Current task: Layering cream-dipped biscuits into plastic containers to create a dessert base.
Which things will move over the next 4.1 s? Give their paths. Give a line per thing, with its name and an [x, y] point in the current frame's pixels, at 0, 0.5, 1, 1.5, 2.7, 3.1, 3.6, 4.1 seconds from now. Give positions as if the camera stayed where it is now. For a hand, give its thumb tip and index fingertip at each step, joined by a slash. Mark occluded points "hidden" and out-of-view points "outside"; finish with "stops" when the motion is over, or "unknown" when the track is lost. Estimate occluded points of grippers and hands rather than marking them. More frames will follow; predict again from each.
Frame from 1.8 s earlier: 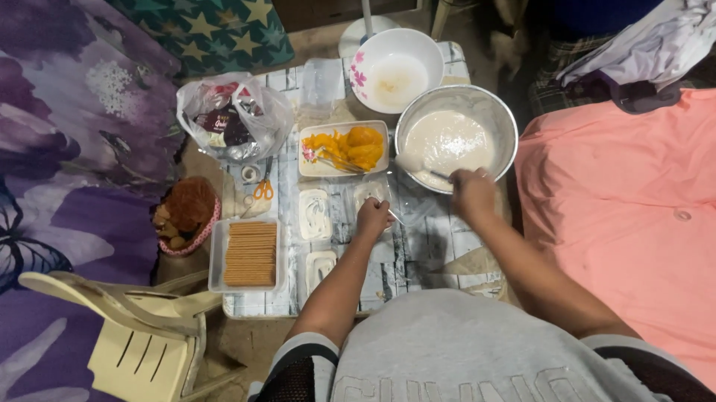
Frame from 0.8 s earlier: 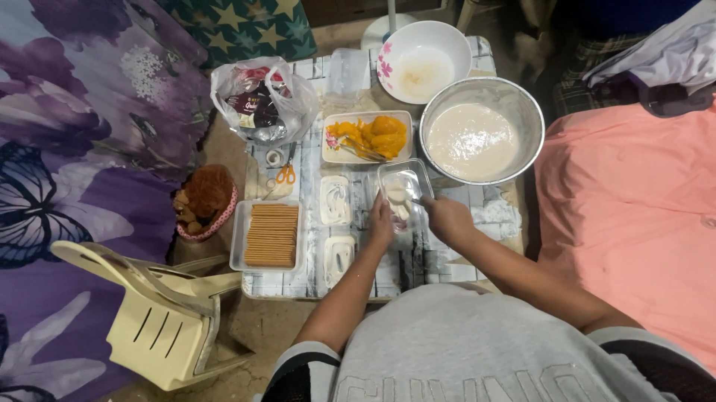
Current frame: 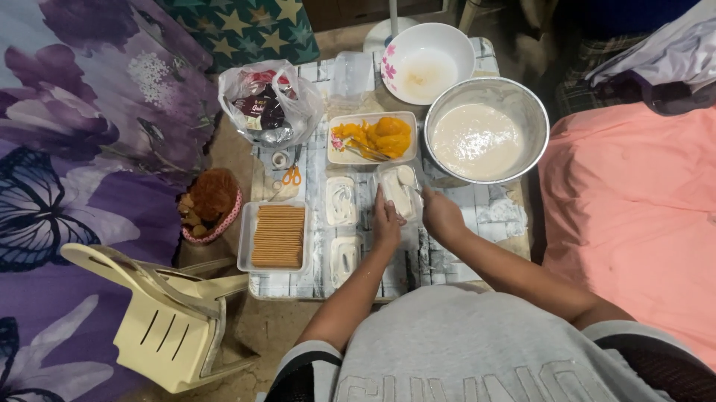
metal spoon: [415, 186] [412, 183] [416, 174] [414, 190] [414, 195] [423, 184] [411, 206] [416, 200]
left hand: [388, 201]/[378, 187] [375, 197]/[367, 184] [372, 192]/[372, 180] [371, 189]/[375, 176] [373, 187]/[381, 178] [373, 189]/[382, 180] [373, 192]/[380, 184] [369, 199]/[372, 192]
right hand: [426, 203]/[422, 200] [426, 193]/[424, 193] [430, 182]/[422, 180] [425, 197]/[416, 199] [426, 189]/[421, 190] [435, 184]/[435, 180] [423, 201]/[418, 201] [436, 200]/[435, 204]

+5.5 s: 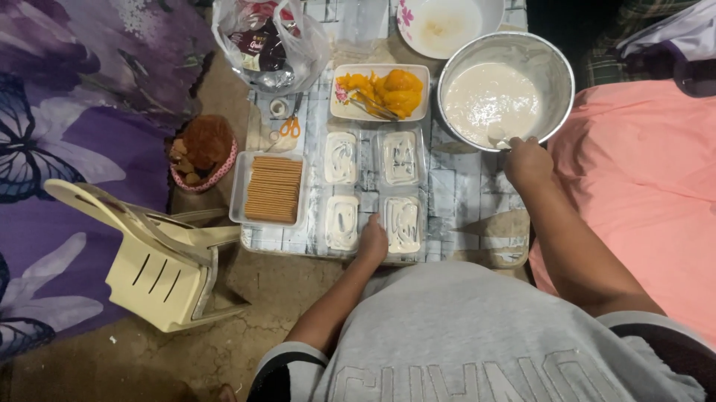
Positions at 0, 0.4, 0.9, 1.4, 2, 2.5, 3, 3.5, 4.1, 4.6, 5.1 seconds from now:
white bowl with pink flowers: [450, 19] [450, 19] [450, 19] [450, 19] [450, 19] [451, 5] outside [435, 33] [473, 218] [487, 209] [466, 210]
left hand: [379, 230]/[377, 215] [378, 230]/[373, 210] [359, 225]/[357, 217] [274, 216]/[273, 206] [291, 195]/[297, 181] unknown
right hand: [514, 156]/[515, 145] [512, 153]/[523, 136] [428, 178]/[431, 180] [425, 184]/[426, 185] [405, 83]/[400, 86] [429, 52]/[432, 61] [425, 34]/[422, 39] [468, 99]/[469, 101] [490, 273]/[482, 279] [486, 258]/[480, 260] [439, 267]/[433, 274]

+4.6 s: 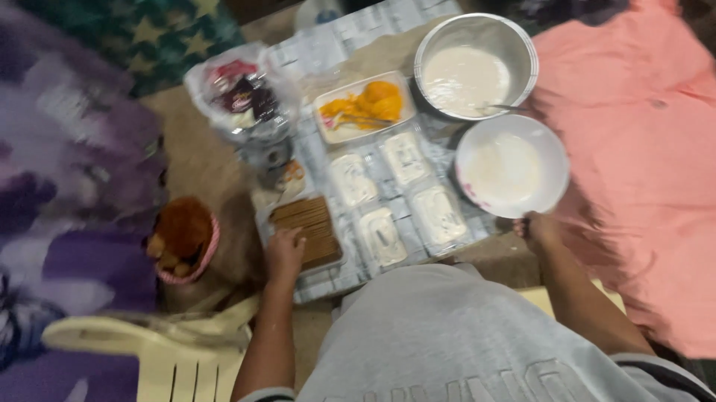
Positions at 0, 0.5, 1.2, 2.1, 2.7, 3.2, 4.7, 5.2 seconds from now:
brown graham cracker: hidden hidden hidden hidden [308, 233] [320, 223] [501, 159] [525, 147]
brown graham cracker: hidden hidden hidden hidden [307, 232] [319, 224] [274, 223] [272, 223]
left hand: [304, 238]/[301, 229] [310, 262]/[308, 257] [312, 263]/[309, 259] [311, 262]/[311, 256] [303, 229]/[308, 230] [334, 239]/[325, 222] [271, 229]/[281, 221] [270, 228]/[282, 222]
right hand: [523, 212]/[518, 217] [494, 236]/[493, 244] [395, 233]/[394, 238] [397, 231]/[393, 233] [329, 232]/[321, 220] [320, 223]/[319, 216] [506, 165]/[513, 162] [515, 162]/[534, 145]

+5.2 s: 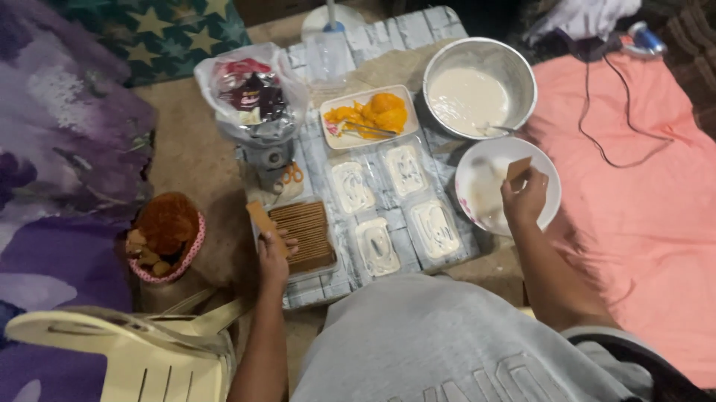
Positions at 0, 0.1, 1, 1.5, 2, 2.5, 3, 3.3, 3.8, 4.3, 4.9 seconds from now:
brown graham cracker: [518, 172] [510, 174] [347, 173] [348, 175] [356, 175] [356, 175] [360, 181] stops
brown graham cracker: [266, 227] [265, 228] [236, 248] [236, 245] [238, 244] [244, 241] [328, 209] [373, 206] [493, 182] [489, 175] [525, 177]
left hand: [265, 232]/[276, 226] [266, 233]/[276, 227] [243, 259]/[262, 257] [243, 255]/[261, 255] [244, 254]/[263, 254] [250, 249]/[268, 249] [330, 220]/[335, 217] [382, 226]/[368, 203] [321, 222]/[311, 215] [316, 233]/[309, 226] [304, 231]/[296, 222]
right hand: [508, 185]/[526, 171] [502, 186]/[514, 180] [343, 184]/[355, 171] [349, 184]/[353, 176] [354, 184]/[360, 180] [357, 177]/[365, 173] [334, 218]/[336, 212] [369, 211]/[370, 205] [500, 189]/[503, 190] [486, 183]/[498, 174] [508, 182]/[536, 162]

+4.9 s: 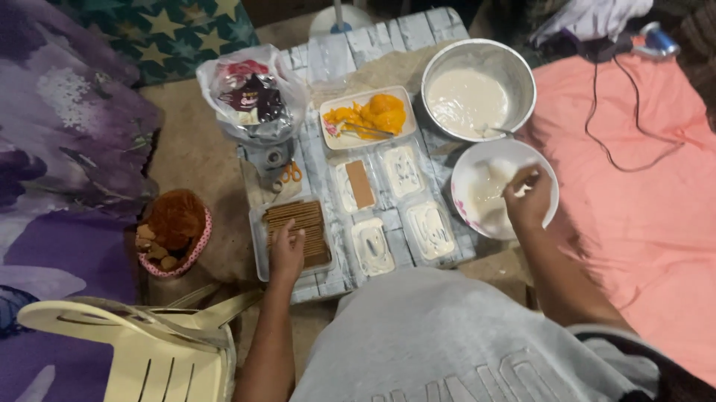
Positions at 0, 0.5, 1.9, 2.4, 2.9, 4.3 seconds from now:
brown graham cracker: [522, 179] [483, 165] [407, 157] [412, 164] stops
left hand: [300, 230]/[293, 221] [289, 239]/[283, 230] [280, 247]/[272, 239] [304, 259]/[304, 253] [307, 260]/[305, 248] [295, 230]/[298, 223]
right hand: [506, 184]/[535, 164] [474, 179]/[487, 172] [404, 163]/[410, 153] [365, 213]/[365, 203] [355, 227]/[355, 219] [282, 226]/[289, 218]

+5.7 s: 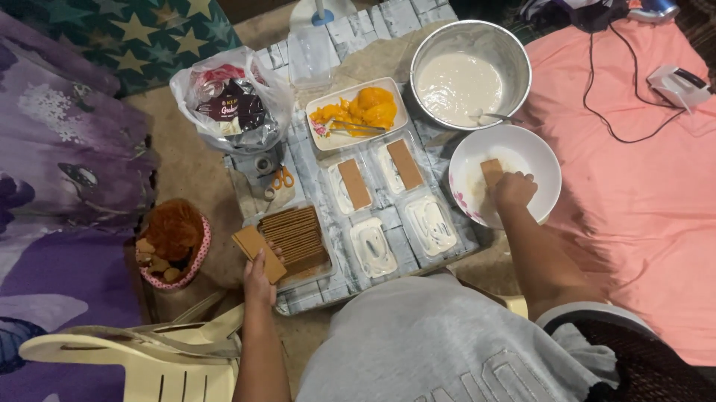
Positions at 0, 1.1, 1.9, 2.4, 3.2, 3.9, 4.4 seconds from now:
brown graham cracker: [493, 176] [511, 172] [493, 180] [425, 212] [429, 216] [429, 225] [429, 225]
small stack of graham crackers: [258, 254] [256, 249] [256, 247] [263, 239] [262, 241] [299, 242] [308, 235]
left hand: [262, 249]/[264, 242] [261, 246]/[263, 240] [263, 244]/[264, 237] [269, 237]/[272, 231] [266, 238]/[269, 232] [299, 240]/[303, 233] [302, 227]/[305, 222]
right hand: [500, 183]/[504, 185] [500, 180]/[522, 172] [487, 190]/[508, 176] [423, 221]/[439, 214] [434, 226]/[440, 224] [318, 259]/[323, 235] [307, 252]/[321, 233]

